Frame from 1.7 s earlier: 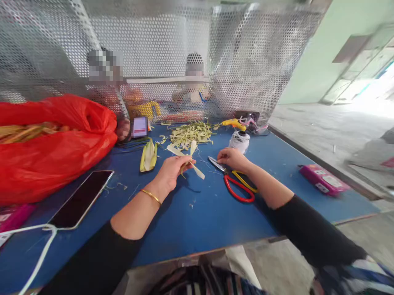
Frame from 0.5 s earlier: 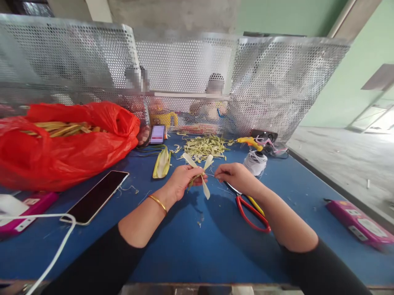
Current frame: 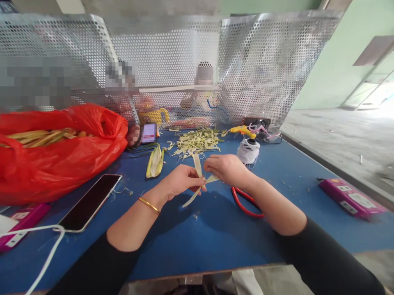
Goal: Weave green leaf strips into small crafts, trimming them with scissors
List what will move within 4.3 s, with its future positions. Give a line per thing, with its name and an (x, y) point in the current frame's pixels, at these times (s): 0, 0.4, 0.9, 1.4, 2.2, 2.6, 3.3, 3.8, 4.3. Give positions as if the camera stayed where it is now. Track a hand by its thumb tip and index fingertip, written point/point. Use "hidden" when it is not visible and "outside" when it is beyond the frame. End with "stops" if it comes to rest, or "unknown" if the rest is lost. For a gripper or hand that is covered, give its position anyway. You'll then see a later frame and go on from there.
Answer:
woven green leaf craft: (199, 179) (196, 165) (194, 171) (195, 165) (193, 164) (201, 180) (197, 175) (193, 164) (196, 162)
left hand: (212, 184)/(206, 184) (203, 162)/(199, 163) (204, 176)/(201, 176) (201, 161)/(197, 162) (200, 165)/(197, 166) (213, 185)/(206, 182) (201, 179)/(200, 183) (196, 161)/(196, 164) (192, 167)/(191, 172)
right hand: (209, 169)/(207, 174) (199, 167)/(203, 172) (205, 167)/(203, 173) (199, 166)/(202, 171) (198, 174)/(198, 180) (206, 165)/(207, 169) (204, 167)/(203, 174) (196, 175)/(199, 177) (204, 168)/(204, 174)

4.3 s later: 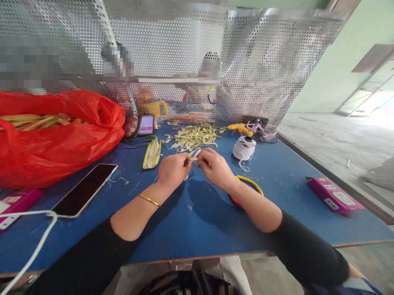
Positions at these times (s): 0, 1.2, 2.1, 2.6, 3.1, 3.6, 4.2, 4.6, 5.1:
woven green leaf craft: (193, 156) (187, 183) (188, 184) stops
left hand: (189, 160)/(187, 165) (185, 178)/(180, 181) (178, 189)/(184, 187) (183, 178)/(180, 181) (189, 172)/(186, 176) (189, 169)/(183, 173) (188, 171)/(186, 173) (190, 171)/(188, 175) (192, 162)/(190, 171)
right hand: (201, 161)/(201, 167) (193, 181)/(196, 187) (195, 182)/(195, 189) (194, 181)/(193, 189) (194, 180)/(195, 187) (194, 181)/(194, 189) (198, 179)/(197, 184) (198, 176)/(197, 181) (194, 176)/(193, 178)

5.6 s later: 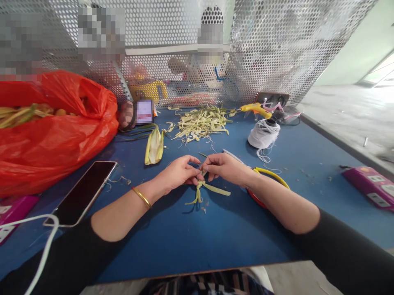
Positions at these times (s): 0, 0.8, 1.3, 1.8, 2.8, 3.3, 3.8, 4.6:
woven green leaf craft: (200, 185) (200, 185) (202, 183) (202, 180) (200, 178) (198, 178) (199, 176) (195, 173)
left hand: (200, 173)/(202, 165) (205, 176)/(205, 176) (204, 173)/(200, 172) (204, 170)/(199, 170) (197, 168)/(200, 167) (197, 166)/(200, 168) (196, 165)/(200, 169) (188, 163)/(190, 167)
right hand: (203, 170)/(203, 173) (201, 164)/(200, 165) (204, 172)/(199, 173) (206, 170)/(205, 172) (205, 170)/(200, 167) (203, 170)/(199, 171) (207, 169)/(204, 171) (202, 171)/(205, 174)

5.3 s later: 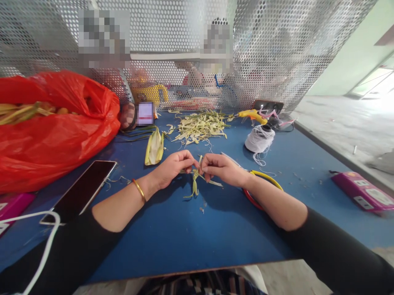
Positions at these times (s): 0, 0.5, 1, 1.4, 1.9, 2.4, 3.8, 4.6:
woven green leaf craft: (196, 175) (196, 176) (196, 172) (203, 158) (201, 161) (204, 150) (181, 138) (190, 141)
scissors with red and yellow handles: (253, 176) (253, 176) (253, 176) (253, 176) (253, 176) (253, 176) (223, 161) (225, 166)
left hand: (198, 161)/(193, 166) (197, 164)/(195, 169) (197, 161)/(195, 165) (194, 149)/(187, 144) (212, 164)/(210, 162) (212, 149)/(205, 156) (183, 133)/(183, 137) (194, 141)/(192, 144)
right hand: (202, 172)/(204, 173) (207, 172)/(205, 174) (199, 171)/(204, 173) (209, 152)/(211, 155) (213, 150)/(213, 153) (221, 141)/(221, 142) (207, 166)/(207, 160) (211, 170)/(215, 172)

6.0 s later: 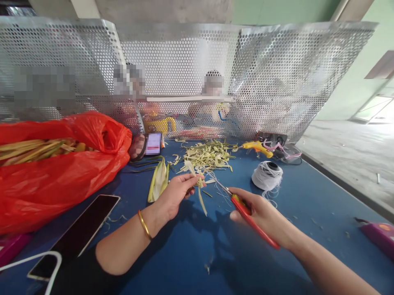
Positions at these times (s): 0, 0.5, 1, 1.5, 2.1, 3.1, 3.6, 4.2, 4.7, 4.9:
woven green leaf craft: (199, 182) (201, 189) (201, 191) (195, 177) (191, 169) (196, 173) stops
left hand: (203, 178)/(203, 181) (207, 185)/(212, 190) (209, 185)/(213, 191) (201, 178)/(199, 172) (195, 171)/(189, 166) (198, 176)/(194, 169) stops
right hand: (224, 214)/(223, 195) (222, 218)/(223, 216) (221, 217)/(224, 218) (241, 209)/(224, 203) (225, 218)/(228, 220) (223, 213)/(226, 218) (225, 216)/(225, 208) (225, 221)/(226, 210) (225, 214)/(227, 215) (224, 215)/(229, 217)

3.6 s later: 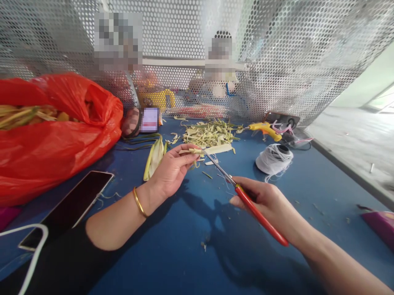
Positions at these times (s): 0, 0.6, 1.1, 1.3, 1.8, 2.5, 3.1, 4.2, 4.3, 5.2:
scissors with red and yellow handles: (241, 193) (241, 193) (242, 194) (242, 194) (241, 198) (243, 196) (237, 196) (236, 197) (239, 193) (240, 204)
left hand: (200, 156)/(196, 148) (201, 155)/(195, 148) (200, 156)/(196, 148) (199, 152)/(194, 146) (198, 152)/(193, 148) (198, 150)/(190, 146) (201, 154)/(193, 150) (202, 156)/(193, 151) (201, 155)/(190, 149) (201, 158)/(198, 159)
right hand: (227, 199)/(226, 190) (226, 204)/(227, 192) (228, 198)/(228, 198) (226, 199)/(231, 200) (225, 200)/(230, 204) (243, 199)/(220, 192) (230, 198)/(220, 202) (225, 196)/(219, 203) (233, 196)/(220, 192) (243, 192)/(216, 204)

